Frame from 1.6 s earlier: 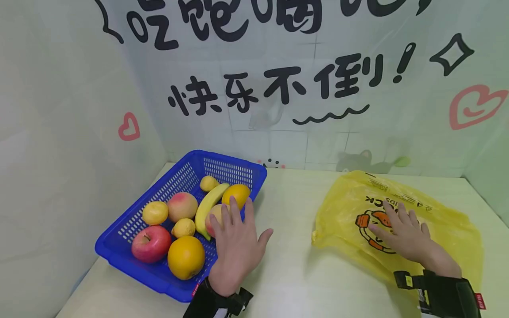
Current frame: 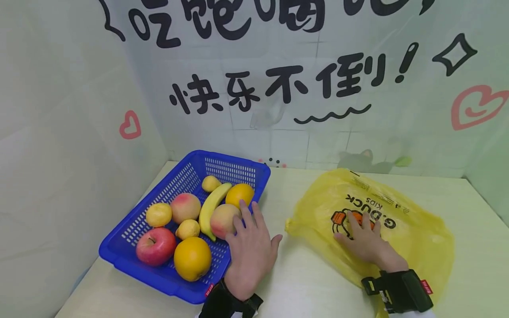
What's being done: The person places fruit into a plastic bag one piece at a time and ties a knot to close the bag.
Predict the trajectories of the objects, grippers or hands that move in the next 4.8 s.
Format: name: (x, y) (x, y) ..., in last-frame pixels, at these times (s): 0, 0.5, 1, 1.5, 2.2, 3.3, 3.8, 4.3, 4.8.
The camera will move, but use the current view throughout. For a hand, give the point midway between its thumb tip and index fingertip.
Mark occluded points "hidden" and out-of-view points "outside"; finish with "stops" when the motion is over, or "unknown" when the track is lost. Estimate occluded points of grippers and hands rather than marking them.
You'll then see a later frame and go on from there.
yellow plastic bag with duck print: (372, 230) (371, 231) (369, 234) (373, 236) (380, 239) (376, 239) (377, 240) (371, 241) (365, 241)
left hand: (264, 217) (264, 217) (264, 216) (263, 216) (262, 217) (264, 217) (297, 237) (314, 233) (310, 236)
right hand: (335, 219) (342, 216) (349, 234) (354, 229) (358, 232) (329, 215) (332, 216) unknown

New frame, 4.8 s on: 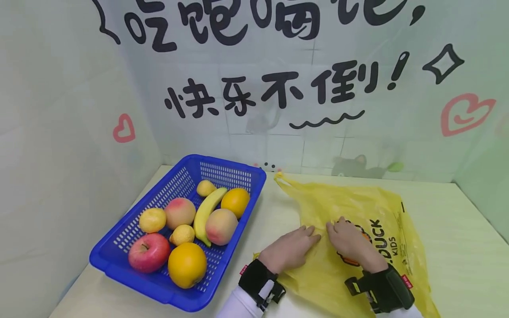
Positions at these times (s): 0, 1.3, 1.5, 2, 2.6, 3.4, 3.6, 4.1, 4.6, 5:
yellow plastic bag with duck print: (360, 245) (350, 242) (352, 245) (349, 246) (345, 243) stops
left hand: (306, 241) (285, 240) (282, 242) (301, 234) (269, 231) (219, 209) (229, 209) (228, 212) (221, 224) (220, 227)

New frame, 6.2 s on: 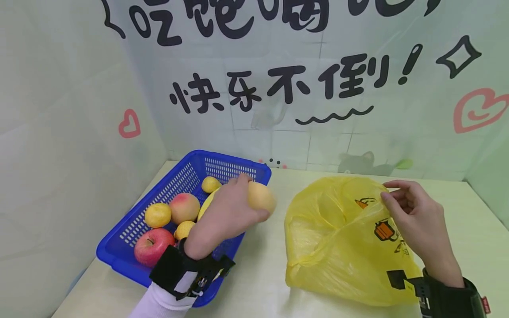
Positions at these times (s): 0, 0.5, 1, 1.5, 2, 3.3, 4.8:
yellow plastic bag with duck print: (352, 241) (353, 241) (362, 241) (375, 245) (373, 245) (355, 243) (356, 242)
pink and yellow peach: (258, 201) (304, 227) (331, 240) (333, 243) (333, 245) (331, 240) (341, 241)
left hand: (255, 194) (296, 220) (326, 234) (332, 240) (333, 243) (327, 233) (319, 233)
right hand: (374, 190) (372, 190) (372, 190) (368, 191) (369, 190) (364, 193) (368, 192)

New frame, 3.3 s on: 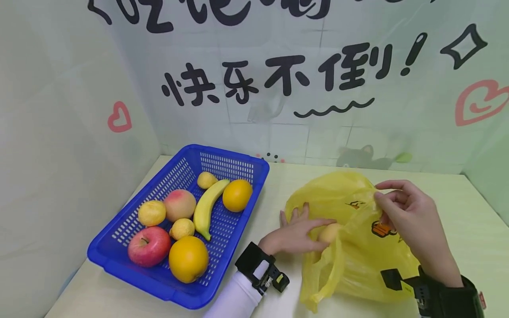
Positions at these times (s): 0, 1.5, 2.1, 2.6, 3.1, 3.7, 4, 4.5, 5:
pink and yellow peach: (331, 237) (344, 240) stops
left hand: (327, 229) (318, 230) (319, 238) (281, 224) (244, 172) (248, 187) (246, 193) (244, 194) (241, 199)
right hand: (366, 190) (370, 189) (371, 188) (370, 189) (377, 188) (384, 185) stops

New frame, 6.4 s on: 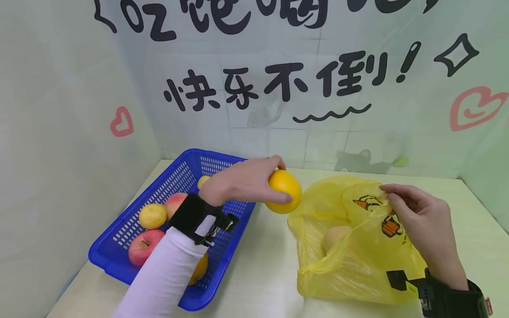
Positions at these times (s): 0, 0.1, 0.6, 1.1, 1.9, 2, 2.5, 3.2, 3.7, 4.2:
yellow plastic bag with duck print: (357, 240) (357, 240) (355, 242) (357, 241) (357, 236) (357, 236) (355, 235) (358, 230) (361, 230) (363, 230)
orange: (283, 192) (290, 193) (324, 199) (346, 207) (351, 203) (352, 205) (358, 217) hidden hidden hidden
left hand: (282, 184) (290, 187) (323, 193) (344, 201) (354, 199) (354, 199) (360, 213) (358, 238) (347, 227) (349, 236)
right hand: (376, 189) (376, 189) (373, 189) (372, 188) (369, 190) (367, 190) (367, 190) (382, 187) (398, 184) (400, 185)

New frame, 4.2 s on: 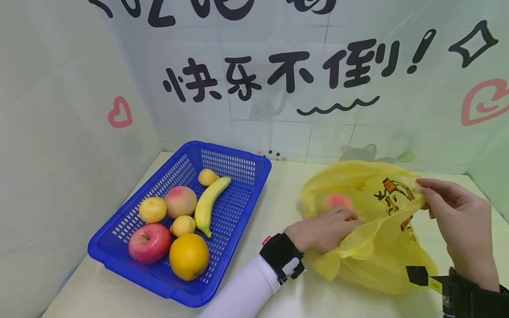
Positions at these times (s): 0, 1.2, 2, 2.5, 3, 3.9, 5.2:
yellow lemon: (153, 209) (153, 209) (153, 209) (153, 209) (156, 209) (159, 203) (262, 167)
left hand: (353, 233) (310, 211) (172, 196) (157, 213) (161, 212) (166, 200) (263, 165)
right hand: (409, 182) (415, 184) (417, 185) (419, 185) (421, 185) stops

